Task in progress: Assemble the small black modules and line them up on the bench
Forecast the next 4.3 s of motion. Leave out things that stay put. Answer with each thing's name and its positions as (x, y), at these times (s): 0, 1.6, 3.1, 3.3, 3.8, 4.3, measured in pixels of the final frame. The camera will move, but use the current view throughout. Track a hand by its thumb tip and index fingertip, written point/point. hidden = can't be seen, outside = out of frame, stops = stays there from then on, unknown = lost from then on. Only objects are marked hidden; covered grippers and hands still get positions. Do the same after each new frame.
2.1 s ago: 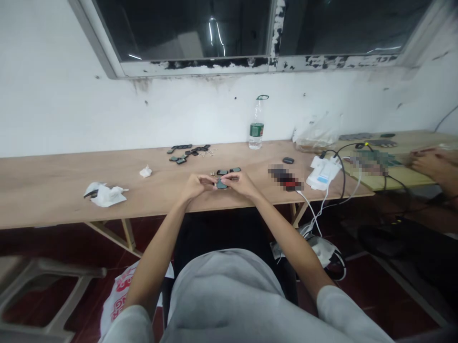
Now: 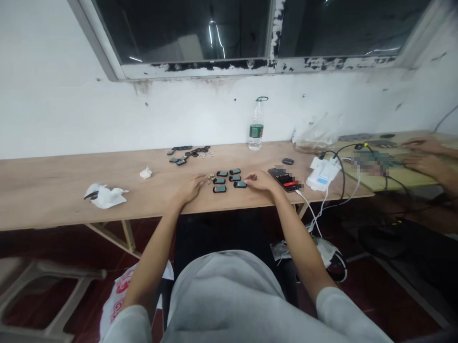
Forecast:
small black module with gray screen: (240, 185) (237, 176) (233, 180) (241, 183) (237, 184) (237, 185)
left hand: (205, 181)/(209, 177) (208, 183)/(209, 183) (218, 179)/(218, 176) (208, 179)/(211, 176) (211, 184)/(214, 177) (210, 183)/(212, 178)
right hand: (245, 181)/(245, 182) (238, 175)/(237, 173) (234, 178)/(232, 178) (242, 180)/(239, 180) (239, 182)/(236, 181) (246, 184)/(232, 176)

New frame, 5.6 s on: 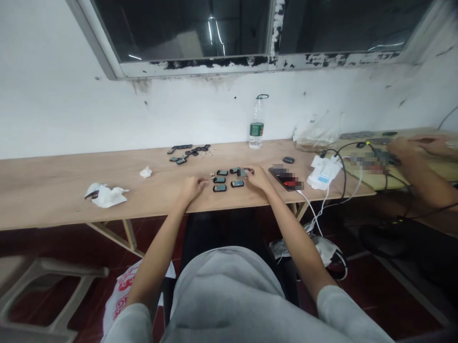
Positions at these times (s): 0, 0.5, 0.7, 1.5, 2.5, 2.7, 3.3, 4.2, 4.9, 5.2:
small black module with gray screen: (242, 172) (229, 171) (228, 171) (224, 177) (236, 176) (236, 176) hidden hidden hidden hidden
left hand: (208, 181)/(209, 181) (221, 179)/(224, 176) (220, 178)/(223, 174) (221, 180)/(219, 176) (210, 181)/(215, 175) (208, 186)/(216, 177) (208, 184)/(214, 184) (211, 183)/(212, 183) (219, 179)/(222, 178) (219, 179)/(222, 178)
right hand: (245, 171)/(240, 168) (230, 169)/(231, 168) (230, 169)/(231, 168) (224, 176)/(223, 174) (241, 175)/(238, 173) (240, 175)/(238, 172) (221, 179)/(219, 179) (223, 175)/(221, 171) (224, 175)/(224, 173) (225, 174)/(224, 173)

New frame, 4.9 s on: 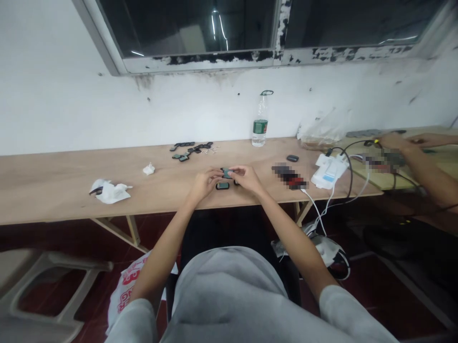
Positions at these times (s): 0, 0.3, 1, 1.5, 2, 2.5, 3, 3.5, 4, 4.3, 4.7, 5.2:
left hand: (222, 177)/(225, 176) (221, 177)/(225, 176) (222, 176)/(224, 176) (221, 179)/(225, 176) (228, 182)/(226, 177) (227, 183)/(225, 179) (227, 184)/(227, 180) (227, 182)/(228, 178) stops

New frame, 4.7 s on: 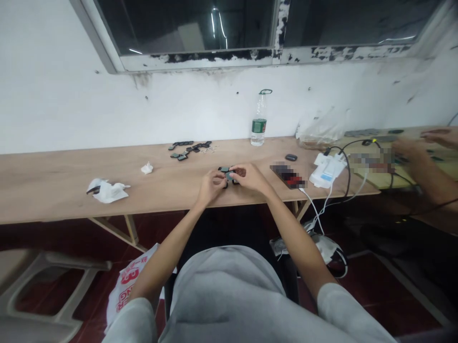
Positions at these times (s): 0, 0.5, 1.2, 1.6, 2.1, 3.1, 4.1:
left hand: (228, 179)/(227, 177) (228, 179)/(226, 177) (227, 176)/(226, 175) (223, 175)/(222, 174) (201, 183)/(202, 181) (222, 175)/(225, 169) (223, 179)/(223, 172)

